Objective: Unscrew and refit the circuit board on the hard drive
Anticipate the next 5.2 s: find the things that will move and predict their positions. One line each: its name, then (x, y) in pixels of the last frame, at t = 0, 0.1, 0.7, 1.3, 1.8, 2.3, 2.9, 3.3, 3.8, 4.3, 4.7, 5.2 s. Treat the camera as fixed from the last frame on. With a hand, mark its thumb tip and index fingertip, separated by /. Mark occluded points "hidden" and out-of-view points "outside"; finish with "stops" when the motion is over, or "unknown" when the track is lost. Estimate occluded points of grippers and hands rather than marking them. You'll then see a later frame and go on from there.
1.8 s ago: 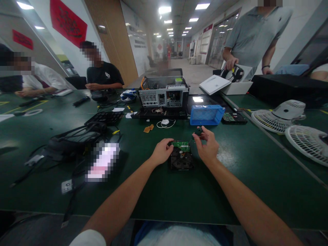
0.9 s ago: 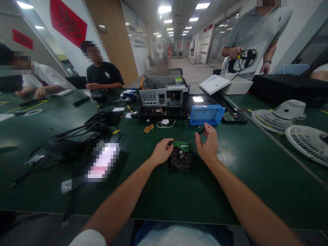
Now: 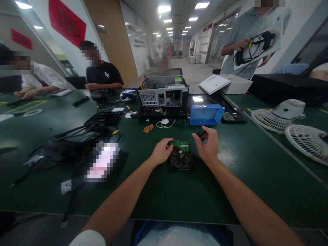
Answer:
black hard drive with green circuit board: (181, 155) (181, 155) (181, 155) (181, 155) (181, 155) (181, 155) (181, 155) (181, 155) (181, 153) (181, 149) stops
screwdriver with dark green handle: (198, 136) (198, 136) (198, 134) (198, 134) (198, 137) (198, 136) (198, 134) (198, 135) (207, 132) (209, 137) (197, 143) (202, 141)
right hand: (196, 135)/(203, 127) (198, 135)/(202, 127) (198, 134)/(202, 124) (196, 136)/(201, 126) (196, 135)/(200, 125) (196, 136)/(201, 125) (197, 136)/(203, 123) (195, 137)/(203, 124) (203, 134)/(212, 123) (207, 137)/(205, 131) (196, 143)/(194, 142) (199, 142)/(198, 141)

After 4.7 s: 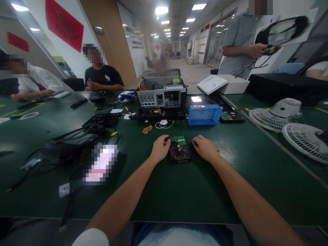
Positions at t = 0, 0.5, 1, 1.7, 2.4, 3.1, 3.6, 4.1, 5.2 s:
black hard drive with green circuit board: (179, 148) (180, 149) (181, 149) (181, 150) (182, 149) (182, 150) (182, 150) (182, 150) (190, 149)
screwdriver with dark green handle: (196, 143) (201, 142) (211, 147) (210, 149) (193, 139) (193, 141) (196, 142) (195, 143) (203, 132)
left hand: (170, 140)/(169, 136) (170, 142)/(170, 136) (171, 143)/(172, 137) (170, 144)/(171, 138) (172, 144)/(172, 138) (172, 144)/(172, 137) (172, 144)/(172, 138) (172, 144)/(171, 137) (180, 154)/(180, 143)
right hand: (194, 143)/(193, 142) (198, 142)/(197, 142) (200, 145)/(201, 143) (199, 142)/(201, 141) (189, 142)/(188, 141) (189, 143)/(187, 142) (192, 143)/(191, 144) (190, 144)/(188, 144) (199, 129)/(201, 129)

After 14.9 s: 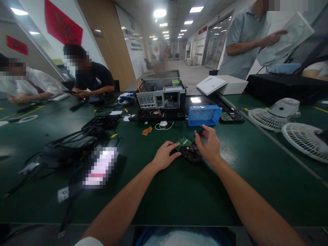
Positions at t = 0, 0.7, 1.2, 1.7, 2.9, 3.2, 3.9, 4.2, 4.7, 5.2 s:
left hand: (180, 153)/(180, 143) (179, 152)/(179, 143) (179, 152)/(179, 143) (179, 152)/(179, 143) (178, 151)/(179, 143) (173, 146)/(177, 144) stops

